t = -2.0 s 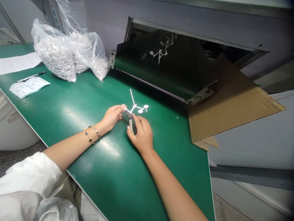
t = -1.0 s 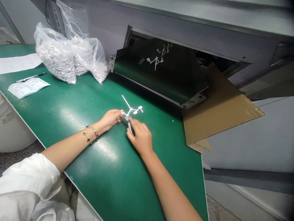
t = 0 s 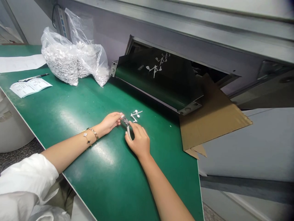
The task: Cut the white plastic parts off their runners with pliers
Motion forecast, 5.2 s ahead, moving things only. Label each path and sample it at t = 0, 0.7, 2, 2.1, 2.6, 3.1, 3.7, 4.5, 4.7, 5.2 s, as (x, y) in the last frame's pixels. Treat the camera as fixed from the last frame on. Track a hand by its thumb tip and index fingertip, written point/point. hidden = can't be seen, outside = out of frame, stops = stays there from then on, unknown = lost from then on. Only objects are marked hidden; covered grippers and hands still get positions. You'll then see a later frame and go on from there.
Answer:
small cutting pliers: (129, 128) (145, 126) (142, 121) (138, 124) (135, 128) (135, 130) (134, 130) (134, 124) stops
white plastic runner: (135, 115) (135, 115) (122, 119) (125, 119) (130, 122) (131, 125) (130, 126) (121, 140) (121, 140) (123, 135)
small white plastic part: (122, 116) (125, 124) (121, 128) stops
left hand: (125, 115)/(123, 116) (127, 125)/(128, 123) (119, 110)/(119, 110) (120, 110)/(120, 109) (124, 113)/(125, 112) (125, 114)/(127, 114) (126, 116)/(126, 117) (118, 112)/(117, 112) (126, 122)/(118, 126) (119, 138)/(111, 140)
right hand: (128, 132)/(128, 122) (140, 131)/(144, 124) (140, 125)/(139, 123) (137, 127)/(136, 123) (132, 129)/(132, 122) (132, 130)/(132, 124) (134, 130)/(132, 124) (136, 129)/(134, 126) stops

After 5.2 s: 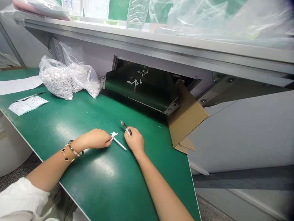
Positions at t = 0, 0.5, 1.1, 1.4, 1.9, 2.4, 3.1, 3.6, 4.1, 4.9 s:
white plastic runner: (115, 139) (114, 116) (116, 118) (116, 119) (115, 123) (118, 122) stops
small white plastic part: (113, 133) (113, 133) (113, 133) (113, 133) (113, 133) (113, 133) (113, 133) (110, 127) (102, 116) (98, 111)
left hand: (112, 143)/(105, 144) (116, 121)/(117, 125) (116, 122)/(117, 126) (116, 124)/(117, 127) (116, 124)/(118, 127) (108, 119)/(107, 120) (119, 124)/(116, 123) (114, 121)/(111, 126) (101, 114)/(105, 112) (99, 110)/(102, 110)

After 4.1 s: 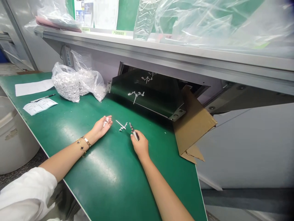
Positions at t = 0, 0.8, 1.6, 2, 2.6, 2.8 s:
small cutting pliers: (134, 132) (134, 133) (135, 139) stops
small white plastic part: (107, 119) (103, 114) hidden hidden hidden hidden
left hand: (106, 117)/(110, 115) (104, 113)/(107, 113) (71, 68)/(71, 68) (67, 63)/(68, 61) (77, 68)/(80, 62) (83, 68)/(84, 67)

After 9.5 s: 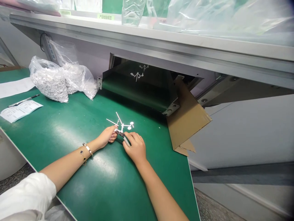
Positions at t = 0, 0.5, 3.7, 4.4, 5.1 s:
small cutting pliers: (125, 139) (125, 139) (127, 133) (135, 133) (128, 133)
white plastic runner: (123, 125) (127, 127) (126, 131) (123, 129) (123, 126)
right hand: (127, 139)/(124, 134) (127, 140)/(123, 135) (127, 135)/(127, 126) (133, 135)/(132, 129) (125, 137)/(125, 129)

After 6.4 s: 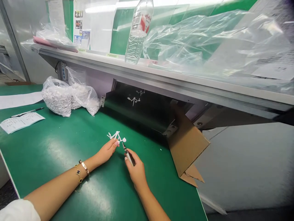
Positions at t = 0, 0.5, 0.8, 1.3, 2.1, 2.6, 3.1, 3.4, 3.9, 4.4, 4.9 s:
small cutting pliers: (129, 155) (128, 157) (128, 157) (127, 158) (125, 156) (123, 156) (126, 157) (126, 158) (132, 150) (124, 160) (124, 160)
white plastic runner: (118, 136) (119, 140) (117, 141) (120, 144) (129, 144) (129, 144) (122, 139) (119, 138) (118, 146) (120, 154) (122, 156)
left hand: (118, 141)/(118, 147) (119, 144)/(118, 150) (119, 146)/(118, 151) (118, 146)/(116, 152) (112, 141)/(113, 142) (110, 140)/(111, 142) (121, 154)/(123, 149) (120, 151)/(119, 150) (111, 139)/(109, 147) (116, 143)/(116, 152) (117, 143)/(116, 152)
right hand: (126, 157)/(125, 150) (126, 158)/(123, 151) (128, 160)/(123, 152) (127, 161)/(122, 154) (125, 162)/(123, 151) (122, 162)/(121, 147) (123, 160)/(122, 146) (122, 162)/(123, 146) (130, 152)/(129, 147) (122, 161)/(120, 156) (122, 160)/(120, 158)

